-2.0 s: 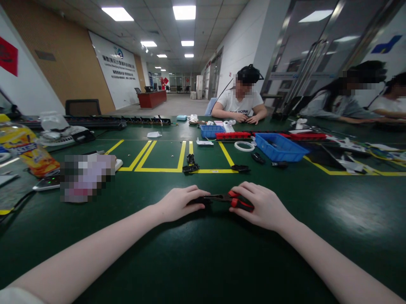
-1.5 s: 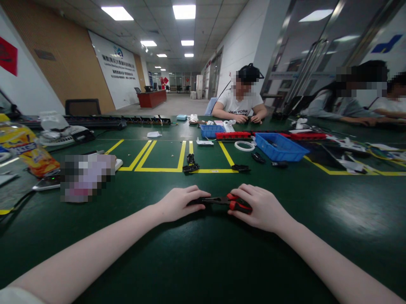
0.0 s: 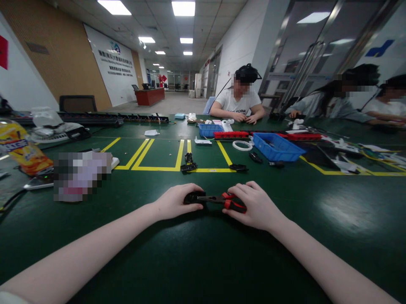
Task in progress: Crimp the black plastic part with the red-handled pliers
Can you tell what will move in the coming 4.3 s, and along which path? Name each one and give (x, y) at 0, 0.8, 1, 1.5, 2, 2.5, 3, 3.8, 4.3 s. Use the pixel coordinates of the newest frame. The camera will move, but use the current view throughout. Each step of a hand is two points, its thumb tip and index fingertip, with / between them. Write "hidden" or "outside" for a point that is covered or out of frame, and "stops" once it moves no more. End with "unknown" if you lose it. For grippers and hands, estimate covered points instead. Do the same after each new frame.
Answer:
left hand: (201, 207)/(205, 192) (200, 212)/(204, 198) (200, 212)/(204, 198) (200, 212)/(204, 198) (200, 212)/(204, 198) (202, 211)/(199, 198) (203, 211)/(191, 204) stops

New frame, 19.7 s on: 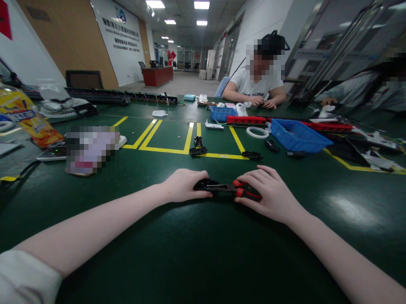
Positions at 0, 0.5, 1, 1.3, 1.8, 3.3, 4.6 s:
right hand: (237, 198)/(237, 181) (237, 199)/(238, 183) (244, 196)/(237, 180) (245, 193)/(235, 177) (249, 187)/(239, 181) (240, 200)/(239, 182) (237, 199)/(235, 183)

